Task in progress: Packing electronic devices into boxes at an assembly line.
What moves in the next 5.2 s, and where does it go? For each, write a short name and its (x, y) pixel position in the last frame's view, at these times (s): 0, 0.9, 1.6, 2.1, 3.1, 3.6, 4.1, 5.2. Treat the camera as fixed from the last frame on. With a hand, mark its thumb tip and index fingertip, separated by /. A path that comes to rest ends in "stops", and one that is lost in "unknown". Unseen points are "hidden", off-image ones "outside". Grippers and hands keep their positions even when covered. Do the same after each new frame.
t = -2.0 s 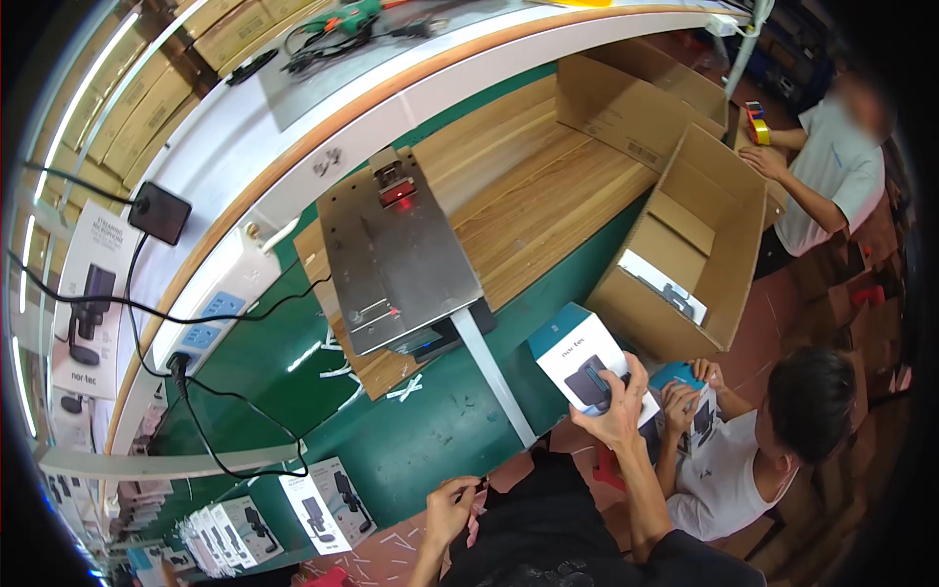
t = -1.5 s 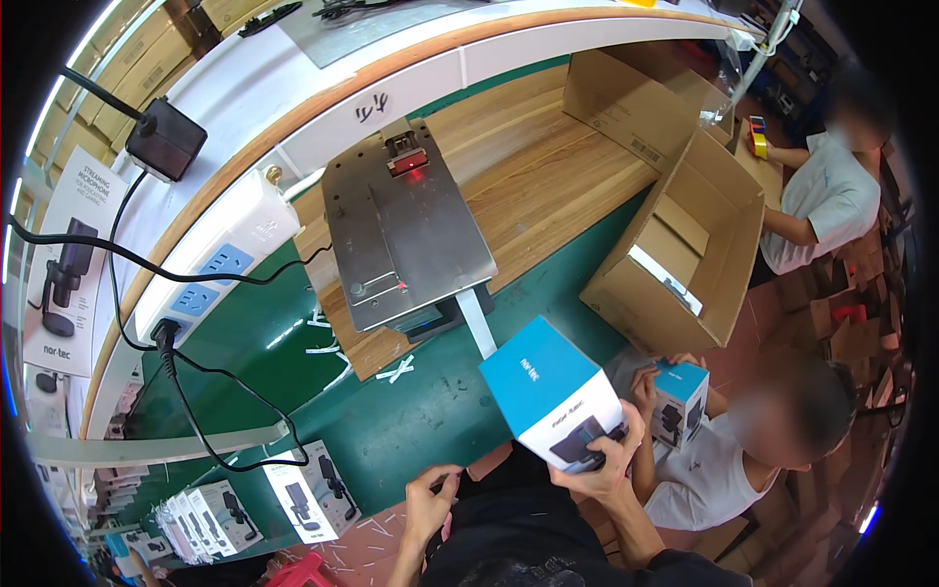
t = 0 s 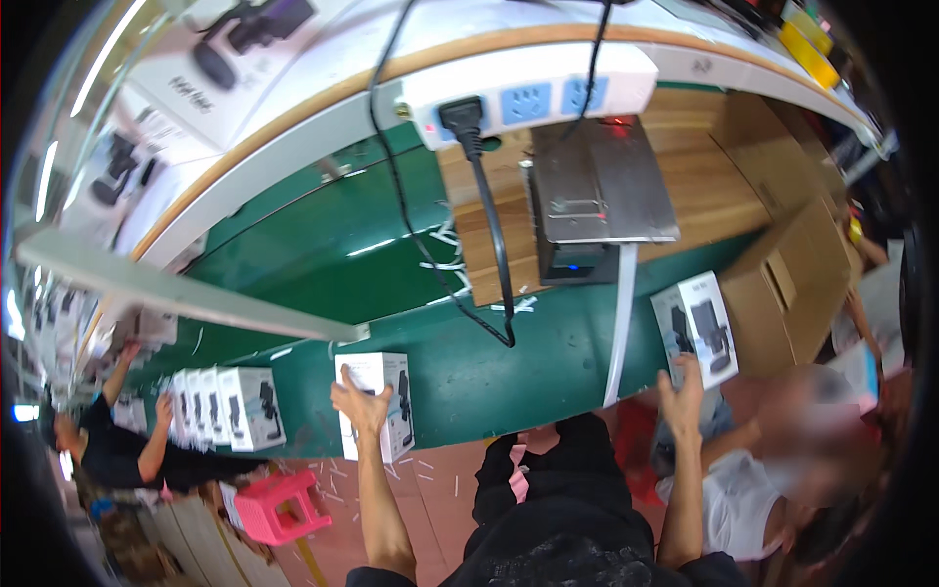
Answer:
white and teal microphone box: (374, 405) (698, 357) (666, 153) (766, 303) (687, 182) (680, 165) (813, 332) (701, 330)
left hand: (389, 391)/(340, 368) (672, 373)/(645, 291) (620, 210)/(618, 160) (634, 440)/(666, 403) (670, 291)/(646, 224) (616, 238)/(623, 209) (725, 379)/(748, 370) (547, 397)/(545, 396)
right hand: (662, 375)/(674, 362) (746, 370)/(714, 350) (666, 119)/(649, 132) (693, 365)/(730, 301) (710, 190)/(689, 188) (682, 154)/(667, 145) (807, 368)/(791, 335) (657, 338)/(693, 310)

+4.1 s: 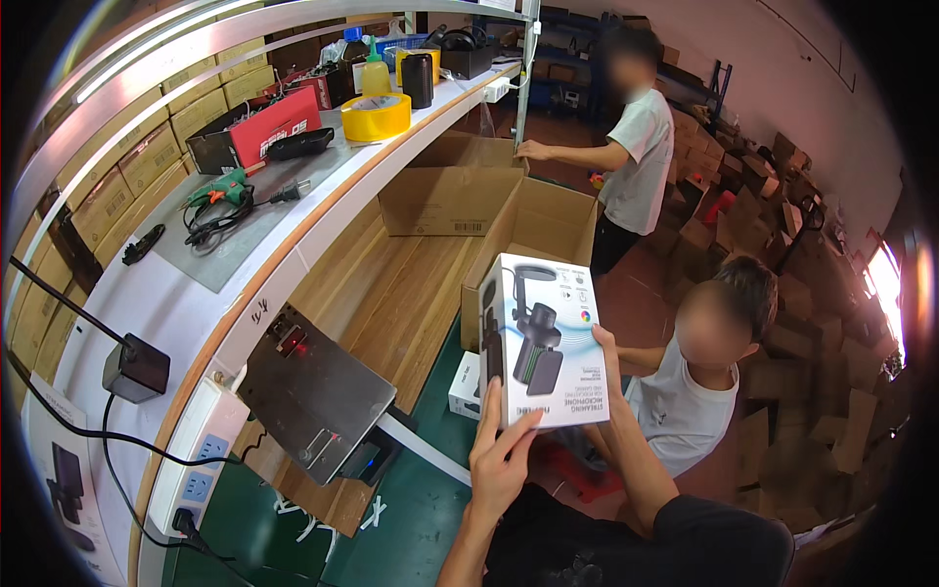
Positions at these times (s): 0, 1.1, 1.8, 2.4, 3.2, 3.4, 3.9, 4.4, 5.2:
white and teal microphone box: (543, 342) (494, 401) (493, 390) (494, 404) stops
left hand: (527, 433)/(532, 413) (467, 535)/(467, 536) (480, 552)/(484, 552) outside unknown
right hand: (590, 330)/(555, 327) (482, 430)/(484, 383) (515, 415)/(508, 372) (477, 509)/(479, 490) outside outside outside outside outside/(428, 567)

